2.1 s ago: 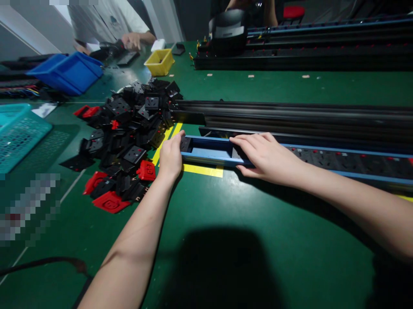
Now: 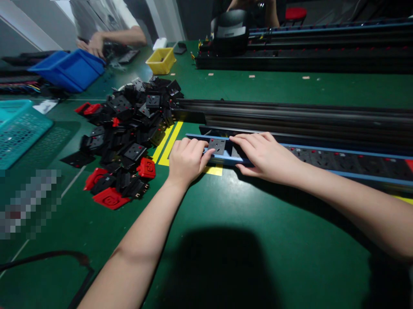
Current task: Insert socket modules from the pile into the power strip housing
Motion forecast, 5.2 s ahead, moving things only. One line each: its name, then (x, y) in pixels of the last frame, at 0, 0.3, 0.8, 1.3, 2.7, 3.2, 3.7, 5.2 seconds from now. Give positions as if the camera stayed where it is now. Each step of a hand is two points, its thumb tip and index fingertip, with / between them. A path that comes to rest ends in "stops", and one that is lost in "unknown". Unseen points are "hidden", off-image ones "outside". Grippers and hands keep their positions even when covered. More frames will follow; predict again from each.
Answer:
left hand: (213, 151)/(206, 148) (224, 166)/(214, 148) (225, 167)/(218, 141) (196, 141)/(198, 133) (184, 135)/(184, 132) (154, 137)/(148, 132) (142, 141)/(135, 137) (168, 134)/(160, 134)
right hand: (239, 162)/(230, 139) (239, 163)/(231, 139) (239, 163)/(230, 140) (241, 167)/(216, 157) (237, 164)/(226, 151) stops

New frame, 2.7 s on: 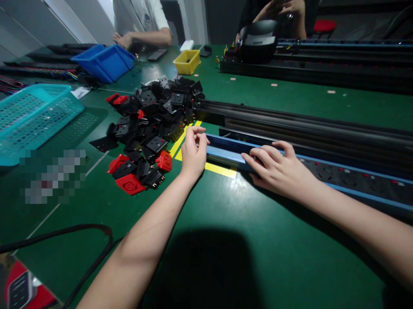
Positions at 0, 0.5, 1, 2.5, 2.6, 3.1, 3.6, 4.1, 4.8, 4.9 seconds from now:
black socket module: hidden hidden hidden (189, 139) (189, 137) (192, 137) (197, 140) (197, 140) (199, 140) (201, 141)
left hand: (205, 135)/(205, 132) (177, 133)/(172, 128) (165, 135)/(160, 130) (189, 132)/(181, 131) (194, 134)/(184, 131) (201, 134)/(192, 132) (185, 128)/(196, 131) (187, 127)/(198, 131) (189, 129)/(197, 133) (192, 130)/(198, 134)

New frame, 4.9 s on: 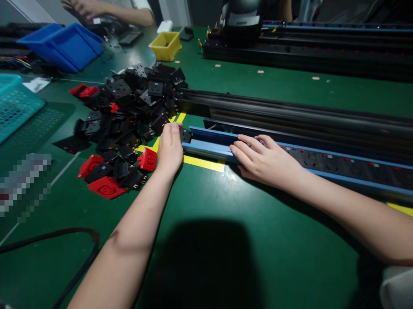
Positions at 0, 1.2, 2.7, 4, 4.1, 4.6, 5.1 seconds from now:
black socket module: (185, 135) (181, 134) (188, 136) (195, 136) (195, 136) (200, 137) (229, 144)
left hand: (173, 123)/(182, 127) (167, 118)/(181, 124) (190, 130)/(189, 123) (189, 134)/(187, 137) (189, 134)/(188, 137) (190, 135)/(192, 137) (226, 156)/(219, 143)
right hand: (241, 162)/(231, 148) (242, 162)/(231, 148) (241, 161)/(240, 133) stops

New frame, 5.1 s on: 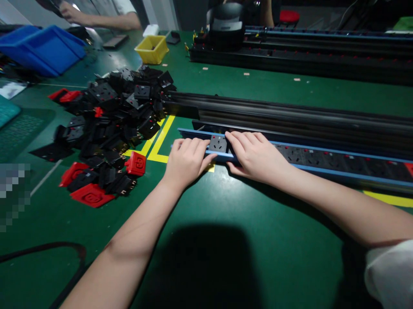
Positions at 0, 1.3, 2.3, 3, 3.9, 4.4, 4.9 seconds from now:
left hand: (215, 156)/(208, 143) (202, 144)/(198, 130) (61, 115)/(56, 113) (90, 123)/(71, 126) (150, 137)/(127, 118) (176, 134)/(174, 119) (163, 129)/(164, 121)
right hand: (230, 160)/(226, 133) (231, 172)/(210, 150) (226, 170)/(224, 153) (230, 160)/(227, 153) stops

